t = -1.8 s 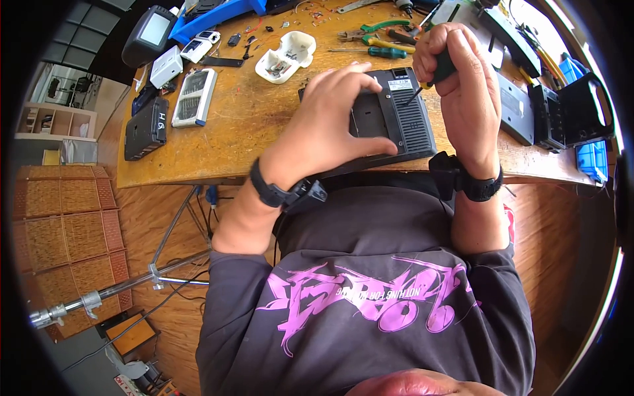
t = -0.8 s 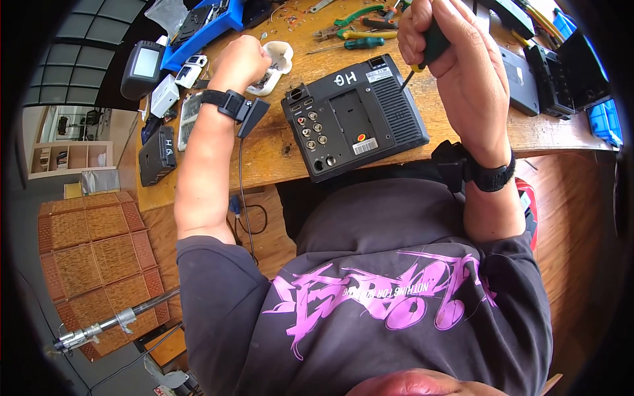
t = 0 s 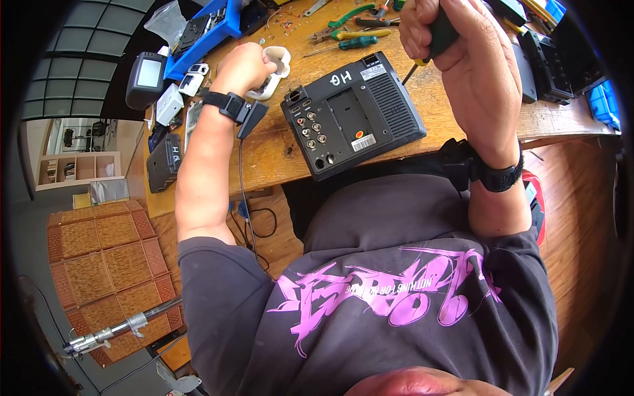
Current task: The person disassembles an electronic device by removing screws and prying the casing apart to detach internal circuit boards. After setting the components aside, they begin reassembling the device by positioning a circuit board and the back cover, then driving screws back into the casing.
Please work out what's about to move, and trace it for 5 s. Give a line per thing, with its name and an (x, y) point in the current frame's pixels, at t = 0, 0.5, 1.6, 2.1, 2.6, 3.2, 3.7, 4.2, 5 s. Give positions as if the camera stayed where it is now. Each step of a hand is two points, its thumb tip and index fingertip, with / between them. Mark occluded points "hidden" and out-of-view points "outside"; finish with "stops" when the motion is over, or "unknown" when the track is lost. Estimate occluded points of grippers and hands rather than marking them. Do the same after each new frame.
green and yellow screwdriver: (428, 53) (429, 54) (436, 60) (413, 50) (344, 58) (357, 59) (377, 56) (373, 57) (291, 81)
left hand: (269, 66)/(260, 68) (267, 59)/(260, 52) (313, 108)/(320, 90) (314, 114)/(311, 91) (320, 116)/(319, 107) (314, 107)/(312, 102) (311, 109)/(315, 89) (315, 112)/(307, 92) (315, 113)/(301, 94)
right hand: outside/(426, 18) outside/(427, 22) outside/(430, 22) (442, 0)/(410, 7) (355, 9)/(331, 26) (373, 8)/(350, 21) (394, 6)/(367, 17) (392, 10)/(362, 21) (288, 49)/(270, 61)

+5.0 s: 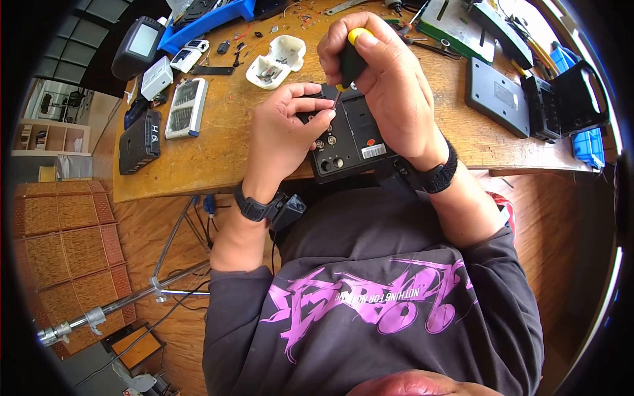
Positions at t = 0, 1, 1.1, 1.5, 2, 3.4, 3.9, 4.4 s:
green and yellow screwdriver: (347, 73) (322, 79) (329, 75) (336, 74) (339, 74) (347, 57) stops
left hand: (330, 113)/(317, 90) (330, 102)/(328, 98) (335, 103)/(329, 99) (337, 104)/(324, 102) (337, 102)/(328, 95) (341, 96)/(332, 92) (339, 99)/(333, 76) (333, 104)/(327, 83)
right hand: (360, 40)/(326, 45) (317, 60)/(303, 36) (322, 47)/(319, 30) (316, 80)/(309, 46) (325, 66)/(310, 36) (321, 60)/(315, 43) (321, 64)/(318, 47) (325, 66)/(321, 46)

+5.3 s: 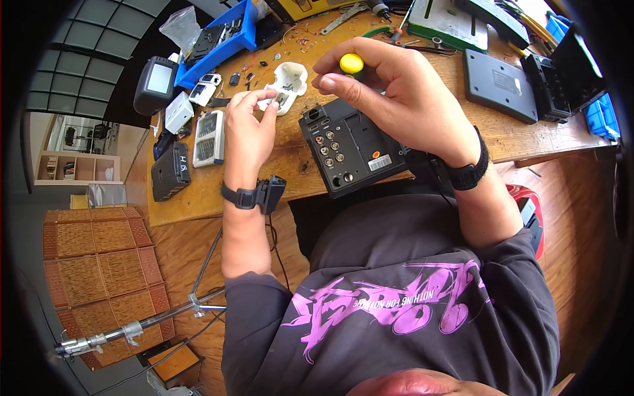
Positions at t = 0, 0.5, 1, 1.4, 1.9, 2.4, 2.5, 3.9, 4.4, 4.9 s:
green and yellow screwdriver: (354, 75) (372, 65) (386, 72) (395, 70) (392, 73) (393, 75) (395, 75) (393, 94) (379, 101) (352, 125)
left hand: (272, 105)/(272, 94) (272, 94)/(270, 90) (289, 74)/(284, 69) (293, 76)/(289, 74) (294, 76)/(292, 70) (294, 75)/(290, 72) (292, 73)/(287, 69) (345, 176)/(353, 168) (350, 178)/(350, 167) (349, 174)/(348, 163)
right hand: (326, 84)/(328, 71) (343, 70)/(342, 59) (369, 52)/(356, 42) (379, 50)/(365, 37) (374, 53)/(369, 48) (374, 53)/(368, 46) (378, 53)/(369, 46) (372, 67)/(363, 59) (357, 102)/(347, 87) (329, 140)/(326, 127)

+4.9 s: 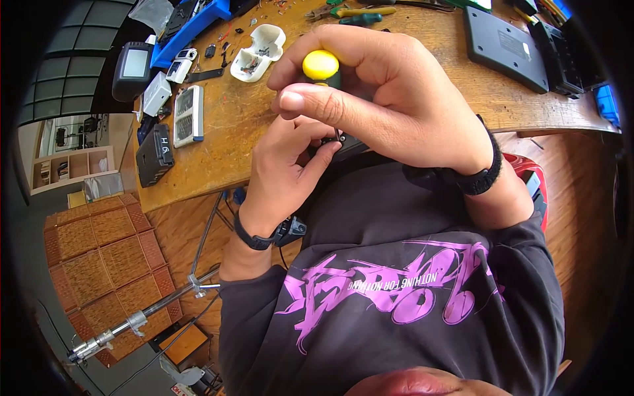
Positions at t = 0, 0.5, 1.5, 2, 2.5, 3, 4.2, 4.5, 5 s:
green and yellow screwdriver: (326, 84) (329, 86) (326, 86) (308, 92) (320, 99) (321, 93) (332, 102) (330, 99) (322, 98)
left hand: (334, 143)/(332, 130) (334, 141)/(331, 130) (338, 133)/(332, 125) (342, 132)/(330, 118) (331, 134)/(328, 118) (338, 137)/(335, 120) (341, 132)/(338, 126) (340, 132)/(342, 120) (330, 131)/(335, 128)
right hand: (296, 105)/(295, 89) (286, 109)/(294, 88) (287, 108)/(287, 90) (271, 127)/(288, 89) (266, 140)/(282, 91) (305, 131)/(298, 77) (310, 110)/(278, 73) (295, 125)/(287, 78) (314, 111)/(291, 69)

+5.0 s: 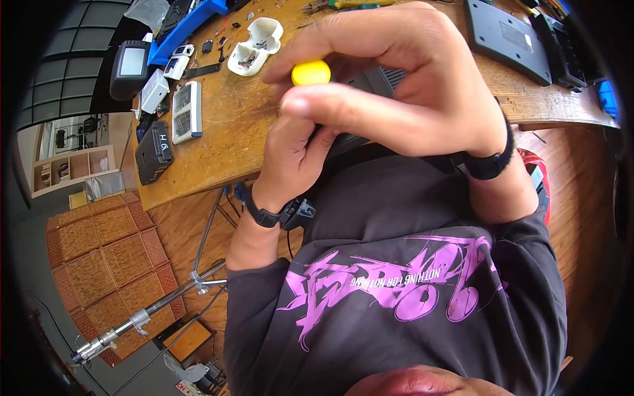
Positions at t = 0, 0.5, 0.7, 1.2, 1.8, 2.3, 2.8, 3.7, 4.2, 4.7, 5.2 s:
green and yellow screwdriver: (318, 87) (310, 70) (318, 79) (319, 82) (316, 87) (313, 78) (318, 88) (327, 89) (331, 77) (324, 81) (318, 82)
left hand: (329, 123)/(334, 120) (336, 109)/(337, 109) (337, 108)/(339, 108) (337, 108)/(339, 111) (338, 108)/(344, 108) (338, 112)/(343, 110) (336, 120)/(337, 106) (338, 122)/(341, 102) (340, 117)/(341, 100) (338, 119)/(340, 100) (337, 122)/(342, 100)
right hand: (310, 100)/(286, 58) (292, 64)/(277, 18) (279, 76)/(267, 37) (290, 92)/(283, 48) (298, 114)/(280, 55) (282, 127)/(288, 62) (285, 121)/(309, 75) (312, 127)/(329, 76) (310, 111)/(315, 80) (318, 141)/(302, 83) (340, 123)/(317, 93)

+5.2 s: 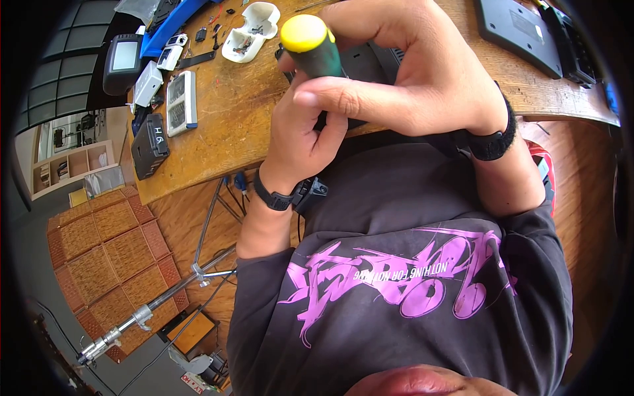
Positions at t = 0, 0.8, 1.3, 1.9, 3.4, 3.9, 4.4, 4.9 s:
green and yellow screwdriver: (320, 64) (302, 67) (304, 62) (317, 60) (330, 73) (355, 14) hidden hidden
left hand: (340, 109)/(345, 86) (338, 103)/(341, 89) (340, 96)/(335, 86) (339, 94)/(338, 92) (342, 101)/(342, 91) (338, 101)/(327, 70) outside outside
right hand: (346, 111)/(318, 77) (323, 91)/(303, 39) (304, 100)/(312, 42) (306, 79)/(267, 35) (339, 84)/(328, 20) (373, 12)/outside unknown

